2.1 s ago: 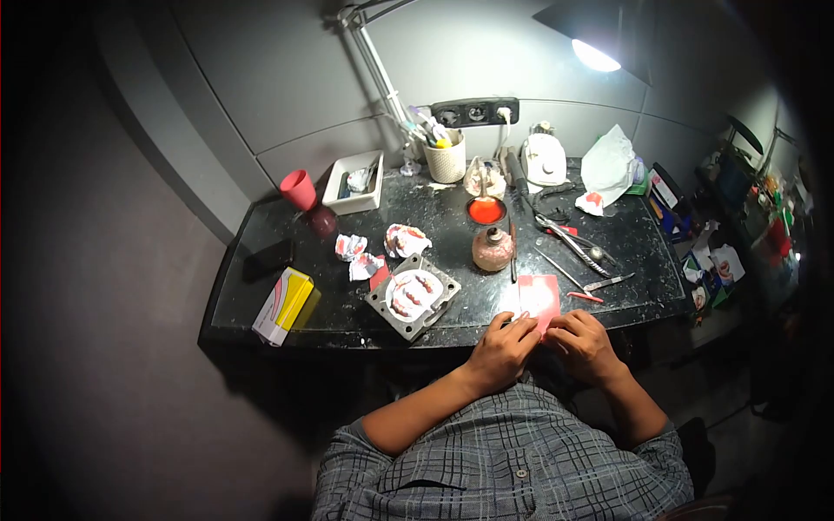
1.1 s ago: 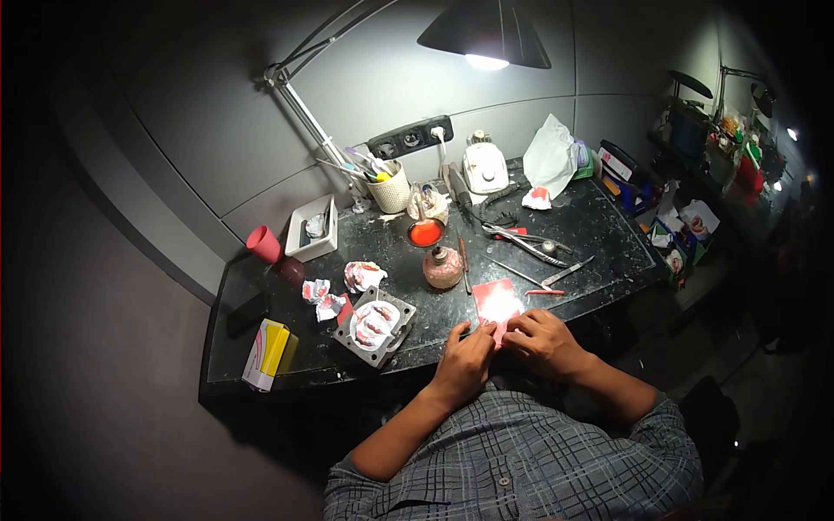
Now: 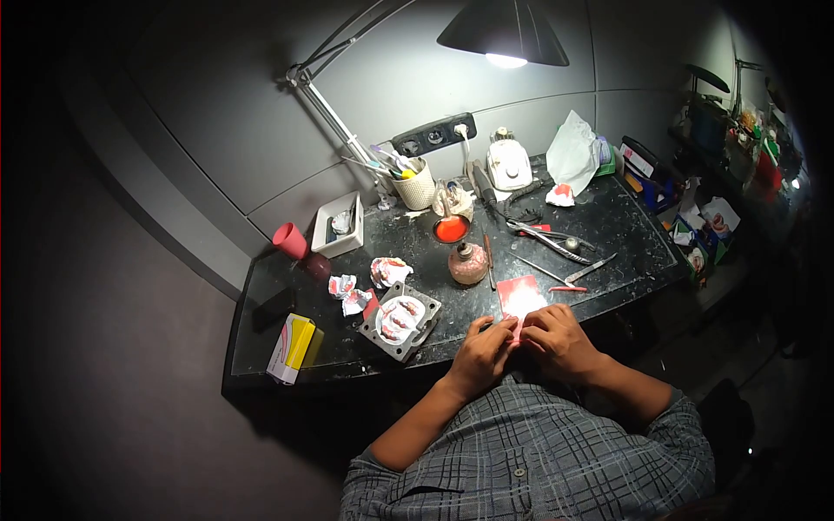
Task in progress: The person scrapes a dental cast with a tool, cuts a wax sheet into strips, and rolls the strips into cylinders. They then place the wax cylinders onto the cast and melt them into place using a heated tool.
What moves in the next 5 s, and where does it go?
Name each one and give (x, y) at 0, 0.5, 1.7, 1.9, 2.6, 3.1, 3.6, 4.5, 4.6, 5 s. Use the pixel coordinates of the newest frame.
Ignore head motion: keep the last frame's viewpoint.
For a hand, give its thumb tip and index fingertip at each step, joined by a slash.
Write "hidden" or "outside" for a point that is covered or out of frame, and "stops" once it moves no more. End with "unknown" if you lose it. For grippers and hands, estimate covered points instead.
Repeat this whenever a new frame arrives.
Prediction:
pink wax sheet: (523, 303) (521, 304) (519, 305) (520, 305) (519, 304) (520, 303) (519, 304) (529, 318) (521, 316) (513, 319)
steel scalpel: (590, 268) (590, 268) (590, 268) (590, 268) (590, 268) (590, 268) (590, 268) (588, 265) (591, 265) (628, 249)
left hand: (516, 343)/(511, 336) (518, 343)/(515, 333) (517, 341)/(511, 338) (517, 341)/(510, 339) (517, 340)/(508, 339) (522, 341)/(520, 333) (518, 339)/(511, 336) (507, 345)/(519, 331) (503, 333)/(512, 319) (503, 337)/(502, 321)
right hand: (525, 342)/(524, 334) (533, 337)/(532, 331) (544, 334)/(546, 326) (543, 335)/(545, 328) (544, 332)/(553, 328) (541, 334)/(543, 330) (540, 333)/(541, 328) (612, 263)/(607, 259) (614, 263)/(610, 262) (616, 256)/(611, 256)

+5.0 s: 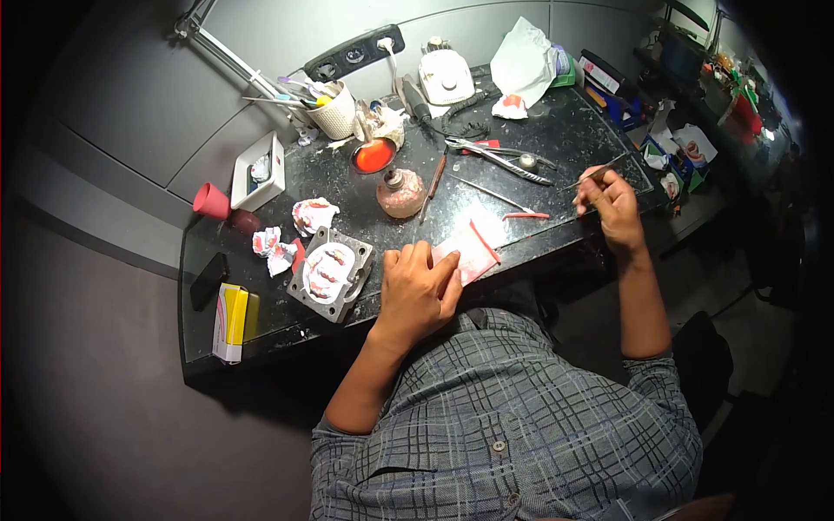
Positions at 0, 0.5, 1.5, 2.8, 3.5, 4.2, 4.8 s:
pink wax sheet: (463, 257) (468, 270) (467, 275) (469, 272) (470, 269) (454, 262) (455, 272)
steel scalpel: (599, 171) (528, 246) (490, 251) (502, 248) (518, 251) (567, 193) (594, 188)
left hand: (452, 279)/(449, 260) (477, 275)/(456, 250) (478, 279)/(456, 246) (481, 278)/(457, 232) (481, 275)/(454, 226) (452, 278)/(458, 255) (451, 280)/(460, 270)
right hand: (584, 178)/(578, 178) (499, 236)/(492, 221) (469, 249)/(457, 231) (491, 251)/(482, 238) (518, 235)/(498, 208) (563, 196)/(568, 182) (532, 262)/(523, 222)

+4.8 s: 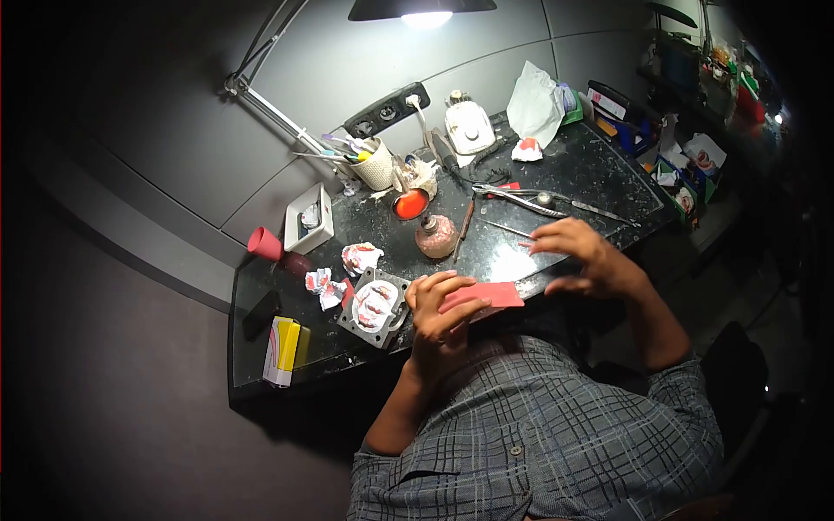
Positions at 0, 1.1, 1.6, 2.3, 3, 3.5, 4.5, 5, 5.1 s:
pink wax sheet: (482, 300) (485, 279) stops
left hand: (479, 307)/(486, 298) (492, 322)/(493, 309) (481, 319)/(485, 307) (483, 315)/(485, 309) (487, 314)/(485, 306) (488, 320)/(484, 308) (480, 321)/(479, 305) (478, 321)/(469, 316) (480, 321)/(471, 318)
right hand: (549, 287)/(538, 252) (503, 321)/(501, 307) (495, 319)/(496, 311) (501, 313)/(493, 305) (501, 311)/(497, 303) (504, 306)/(504, 301) (505, 307)/(512, 303) (508, 306)/(517, 300) (501, 313)/(506, 304)

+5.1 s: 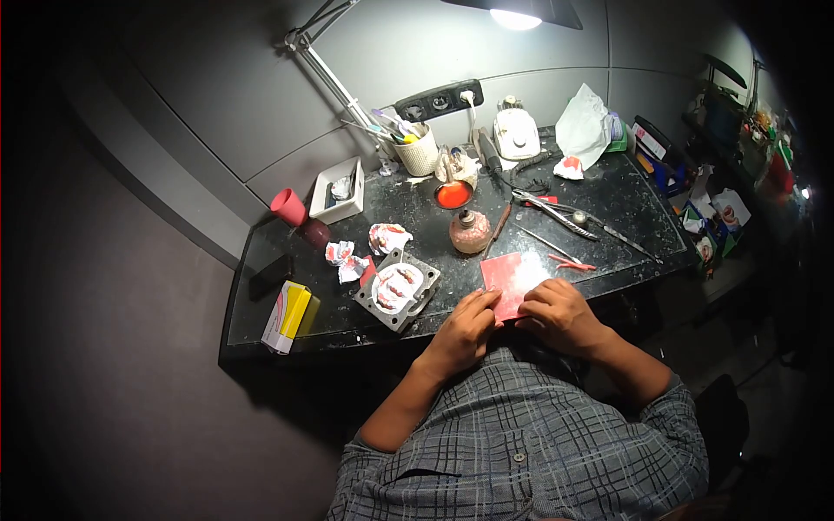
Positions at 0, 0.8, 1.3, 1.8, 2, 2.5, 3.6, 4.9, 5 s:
left hand: (499, 323)/(491, 318) (502, 321)/(496, 312) (496, 320)/(500, 302) (507, 325)/(510, 303) (509, 323)/(511, 310) (508, 319)/(504, 312) (500, 320)/(503, 294) stops

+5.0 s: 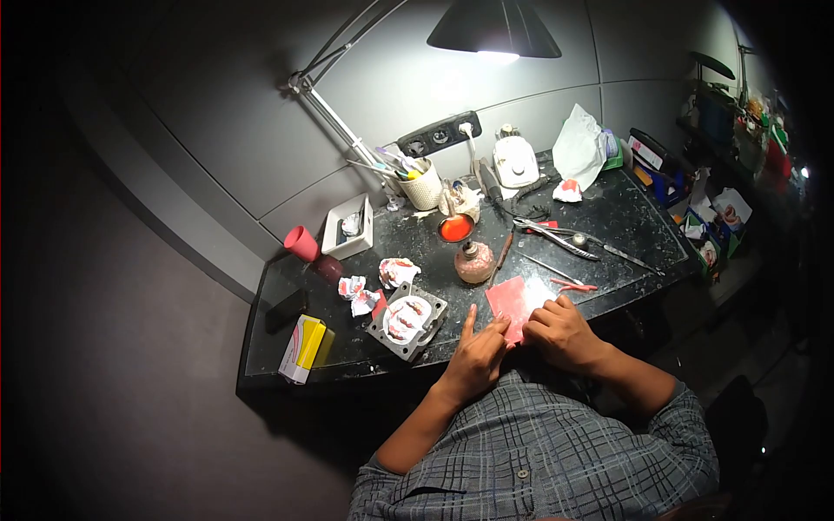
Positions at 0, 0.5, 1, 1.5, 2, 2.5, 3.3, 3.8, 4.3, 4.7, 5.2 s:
pink wax sheet: (519, 306) (518, 307) (513, 316) (512, 316) (514, 322) (512, 333) (515, 333) stops
steel scalpel: (632, 259) (632, 259) (634, 259) (645, 242) (557, 300) (538, 316) (536, 318) (535, 319) (536, 323) (545, 323) (567, 322)
left hand: (509, 343)/(509, 326) (509, 347)/(506, 335) (515, 343)/(513, 315) (515, 340)/(511, 319) (528, 347)/(514, 322) (524, 348)/(514, 315) (522, 342)/(514, 313) (523, 342)/(514, 313) (523, 342)/(515, 314) (524, 343)/(517, 313) (526, 338)/(519, 298)
right hand: (530, 337)/(530, 330) (542, 329)/(545, 327) (647, 263)/(653, 260) (639, 254)/(636, 257) (545, 299)/(541, 286) (522, 311)/(516, 299) (524, 319)/(516, 305) (522, 318)/(515, 305) (529, 319)/(519, 304) (539, 321)/(531, 311) (561, 319)/(554, 314)

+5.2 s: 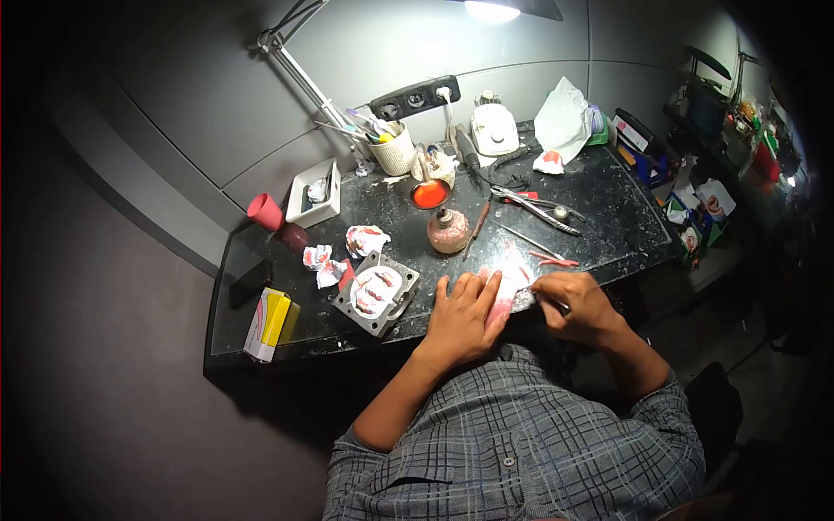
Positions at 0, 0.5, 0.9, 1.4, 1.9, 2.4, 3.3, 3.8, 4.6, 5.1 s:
pink wax sheet: (496, 305) (496, 307) (479, 296) (474, 291) (486, 304) (473, 277) (472, 274) (476, 288) (609, 206) (609, 206)
steel scalpel: (550, 298) (597, 244) (614, 231) (602, 239) stops
thin pink wax roll: (524, 275) (543, 262) (543, 262) (543, 262) (543, 262) (539, 267) (475, 289) (454, 289) (512, 296) (506, 296)
left hand: (504, 313)/(496, 271) (507, 322)/(496, 274) (483, 324)/(490, 296) (474, 314)/(484, 298) (476, 314)/(479, 306) (465, 295)/(469, 284) (468, 296)/(465, 296) (450, 290)/(445, 290) (488, 298)/(498, 290) (491, 297)/(494, 293)
right hand: (542, 294)/(535, 289) (586, 239)/(584, 233) (603, 223)/(604, 214) (606, 234)/(601, 222) (525, 331)/(516, 300) (555, 260)/(548, 251) (496, 301)/(503, 247) (502, 308)/(501, 284) (515, 300)/(517, 292) (510, 298)/(516, 293)

